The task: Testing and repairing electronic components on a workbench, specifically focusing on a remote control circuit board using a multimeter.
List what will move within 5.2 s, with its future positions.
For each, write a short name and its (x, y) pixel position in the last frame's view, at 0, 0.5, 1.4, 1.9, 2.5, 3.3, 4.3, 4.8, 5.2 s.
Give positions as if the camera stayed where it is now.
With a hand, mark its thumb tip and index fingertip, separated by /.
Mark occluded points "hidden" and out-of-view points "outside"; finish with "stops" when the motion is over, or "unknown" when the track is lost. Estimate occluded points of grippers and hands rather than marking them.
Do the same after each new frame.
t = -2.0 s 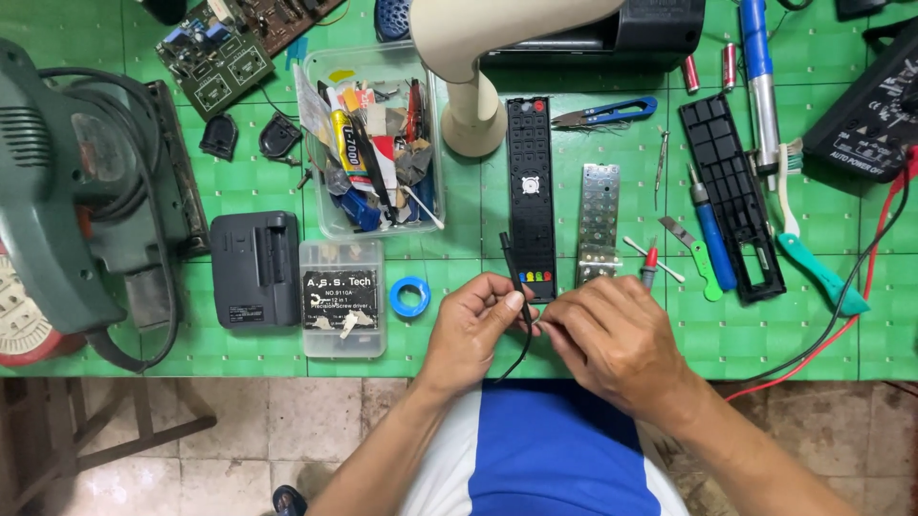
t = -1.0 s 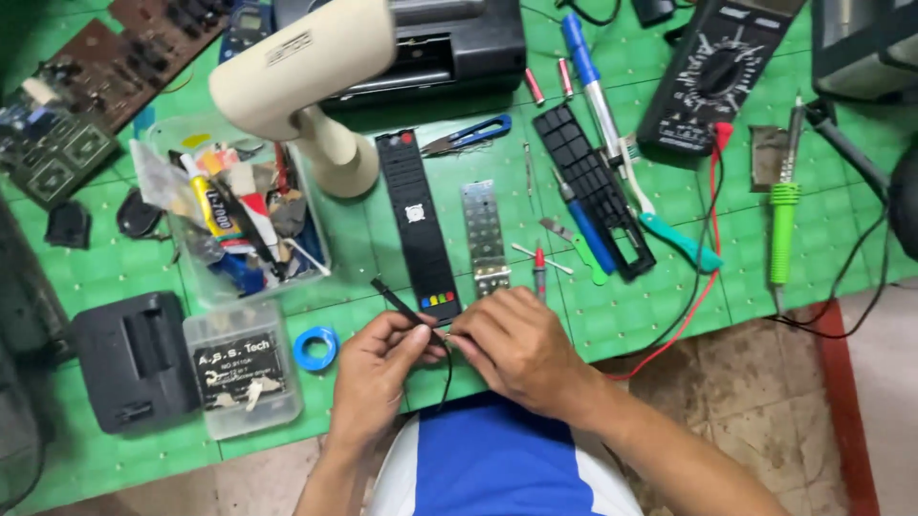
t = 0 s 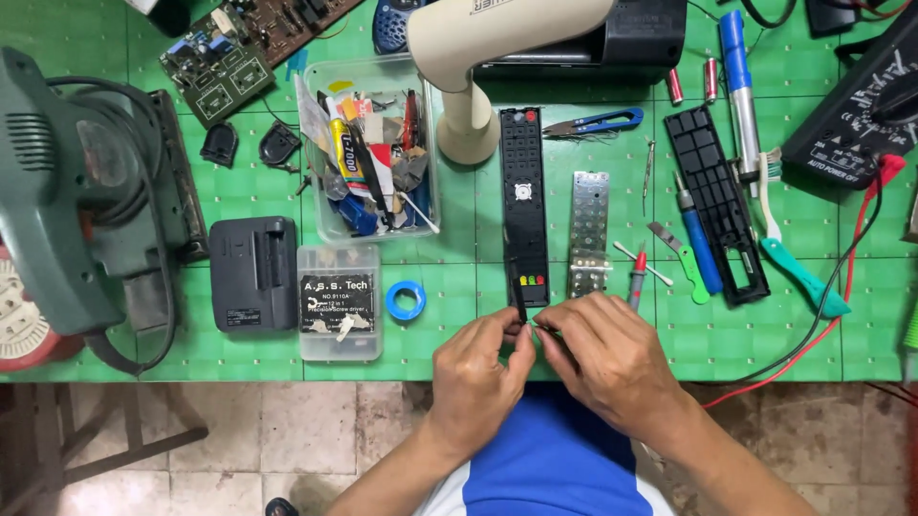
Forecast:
black multimeter probe: (518, 297) (532, 300) (538, 273) (529, 305) (523, 300) (538, 320) (506, 278) (507, 283) (484, 262)
small component with wire leads: (531, 322) hidden hidden (531, 339) (538, 336) hidden (530, 313) (525, 327) (534, 301)
left hand: (526, 327)/(517, 316) (521, 327)/(520, 318) (518, 320)/(520, 306) (525, 332)/(530, 322) (531, 325)/(528, 321) (537, 354)/(527, 355) (522, 311)/(515, 313) (521, 317)/(521, 311) (495, 292)/(496, 287)
right hand: (537, 328)/(543, 322) (535, 328)/(537, 320) (536, 311)/(532, 310) (542, 339)/(547, 341) (548, 334)/(548, 331) (552, 357)/(545, 356) (545, 319)/(544, 315) (535, 317)/(537, 323) (543, 297)/(539, 300)

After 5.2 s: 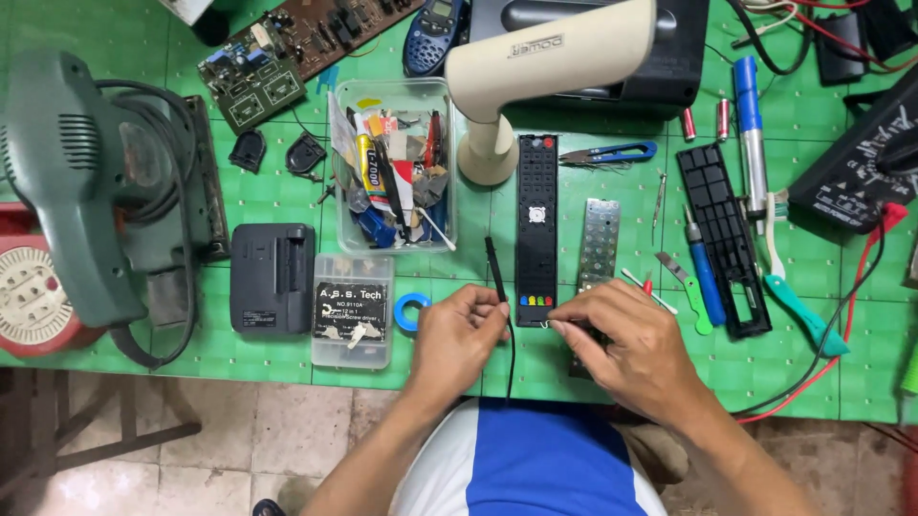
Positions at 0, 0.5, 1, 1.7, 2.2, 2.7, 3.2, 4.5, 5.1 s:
black multimeter probe: (498, 281) (490, 273) (475, 265) stops
blue-handled snips: (610, 153) (610, 153) (610, 153) (610, 153) (606, 157) (637, 146) (653, 194) (546, 305) (542, 306)
small component with wire leads: (545, 322) (541, 309) (535, 302) (534, 277) (527, 297) (516, 279) (512, 264) (526, 296) (521, 302)
left hand: (504, 309)/(506, 305) (498, 304)/(482, 299) (550, 315)/(550, 291) (513, 281)/(510, 282) (509, 282)/(496, 280) (514, 281)/(519, 269) (510, 275)/(517, 264) (519, 301)/(527, 286) (515, 306)/(519, 295)
right hand: (554, 319)/(550, 321) (549, 313)/(547, 301) (547, 305)/(544, 297) (636, 183)/(642, 172) (611, 167)/(623, 154) (633, 162)/(646, 111) (640, 207)/(646, 177) (548, 309)/(536, 332) (543, 313)/(543, 316)

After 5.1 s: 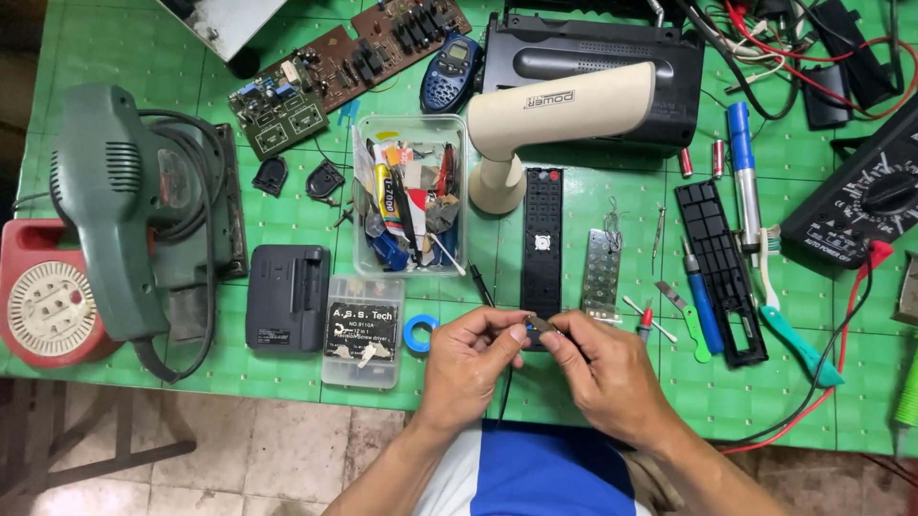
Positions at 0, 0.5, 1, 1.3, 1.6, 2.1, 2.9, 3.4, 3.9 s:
blue-handled snips: (548, 330) (544, 338) (546, 343) (548, 353) (551, 343) (558, 344) (554, 347) (560, 340) (572, 333)
small component with wire leads: (528, 325) (528, 327) (530, 337) (537, 344) (538, 340) (536, 335) (531, 339) (534, 330) (545, 325)
left hand: (522, 329)/(526, 319) (524, 332)/(530, 323) (523, 339)/(529, 332) (530, 344)/(538, 338) (530, 340)/(537, 336) (532, 340)/(532, 337) (530, 347)/(532, 339) (534, 336)/(535, 329) (544, 332)/(545, 327)
right hand: (549, 337)/(549, 339) (552, 342)/(539, 348) (551, 350)/(544, 379) (555, 356)/(557, 388) (559, 351)/(559, 378) (558, 354)/(546, 346) (550, 355)/(549, 346) (555, 346)/(548, 342) (565, 338)/(569, 336)

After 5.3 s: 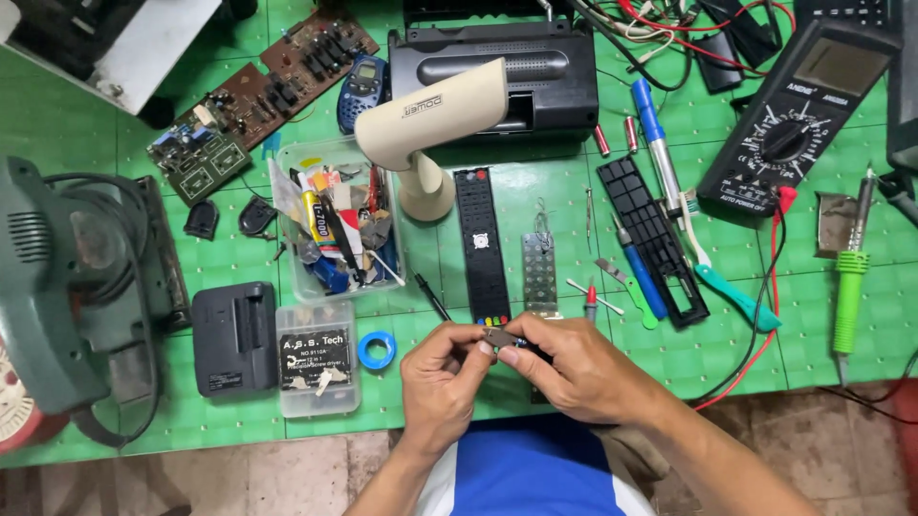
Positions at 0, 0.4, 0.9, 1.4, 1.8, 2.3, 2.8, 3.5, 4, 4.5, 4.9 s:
blue-handled snips: (514, 341) (515, 342) (506, 339) (504, 343) (503, 340) (507, 343) (504, 346) (519, 353) (521, 347) (532, 351) (538, 348)
small component with wire leads: (488, 335) (491, 339) (485, 335) (491, 357) (490, 344) (481, 375) (479, 381) (510, 351) (510, 344) (520, 348) (523, 345)
left hand: (488, 342)/(492, 337) (489, 344)/(494, 339) (487, 344)/(491, 340) (487, 347)/(487, 350) (488, 347)/(490, 339) (488, 345)/(491, 344) (492, 348)/(491, 352) (506, 353)/(503, 350) (504, 345)/(505, 343) (515, 351)/(518, 352) (520, 346)/(521, 347)
right hand: (505, 355)/(504, 349) (509, 352)/(500, 350) (502, 352)/(518, 354) (501, 351)/(521, 363) (504, 346)/(513, 360) (502, 349)/(510, 365) (508, 350)/(526, 365) (520, 355)/(535, 383) (515, 350)/(516, 373) (531, 356)/(530, 376) (536, 350)/(527, 371)

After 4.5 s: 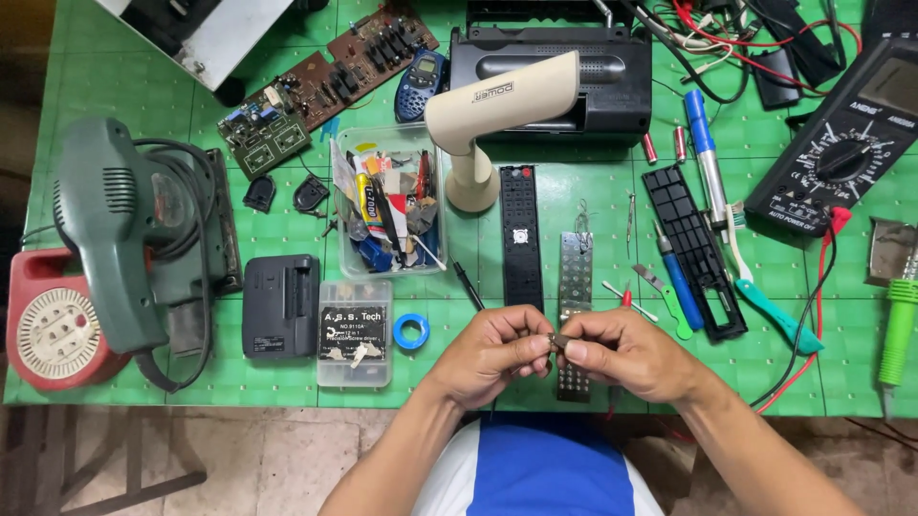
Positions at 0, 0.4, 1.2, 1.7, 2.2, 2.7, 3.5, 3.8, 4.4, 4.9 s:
blue-handled snips: (565, 343) (571, 340) (575, 337) (574, 338) (574, 335) (578, 334) (573, 319) (583, 326) (578, 333) (576, 337)
small component with wire leads: (552, 340) (556, 337) (561, 333) (560, 335) (561, 330) (559, 333) (559, 317) (554, 319) (560, 327) (560, 331)
left hand: (547, 341)/(551, 343) (553, 337)/(554, 339) (559, 333)/(559, 335) (560, 333)/(558, 333) (558, 329)/(555, 332) (554, 329)/(554, 333) (551, 319)/(549, 323) (545, 314)/(547, 318) (555, 323)/(556, 324) (557, 327)/(555, 328)
right hand: (564, 347)/(561, 367) (569, 342)/(559, 362) (578, 337)/(575, 366) (581, 339)/(575, 365) (574, 336)/(572, 358) (571, 336)/(565, 352) (572, 320)/(582, 326) (568, 327)/(566, 337) (579, 334)/(569, 357) (575, 337)/(578, 367)

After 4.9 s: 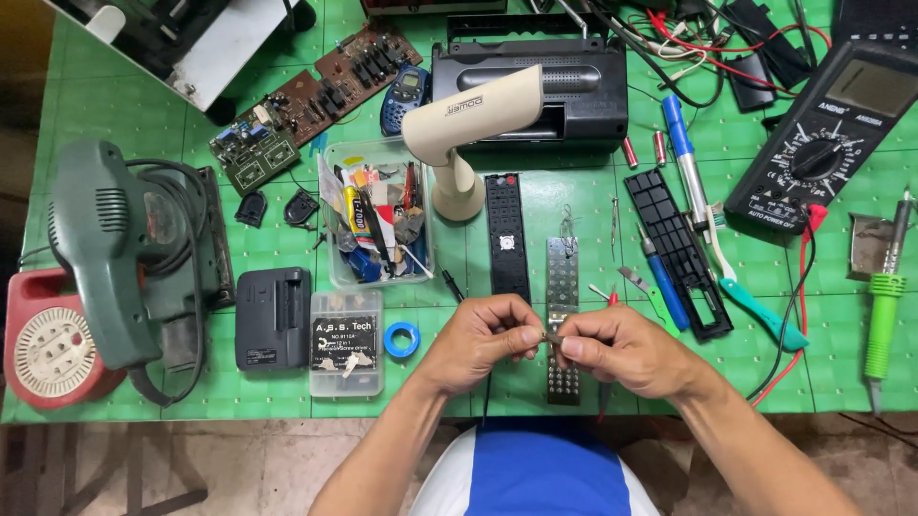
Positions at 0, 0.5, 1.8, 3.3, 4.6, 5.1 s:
blue-handled snips: (561, 341) (560, 339) (597, 310) (553, 328) (548, 320) (570, 309)
small component with wire leads: (545, 335) (544, 338) (543, 307) (534, 314) (532, 305) (540, 299)
left hand: (542, 332)/(541, 332) (541, 331)/(540, 334) (535, 302)/(537, 304) stops
right hand: (560, 341)/(564, 370) (557, 345)/(555, 362) (562, 311)/(563, 289) (570, 317)/(553, 302) (566, 315)/(556, 299) (574, 320)/(560, 293)

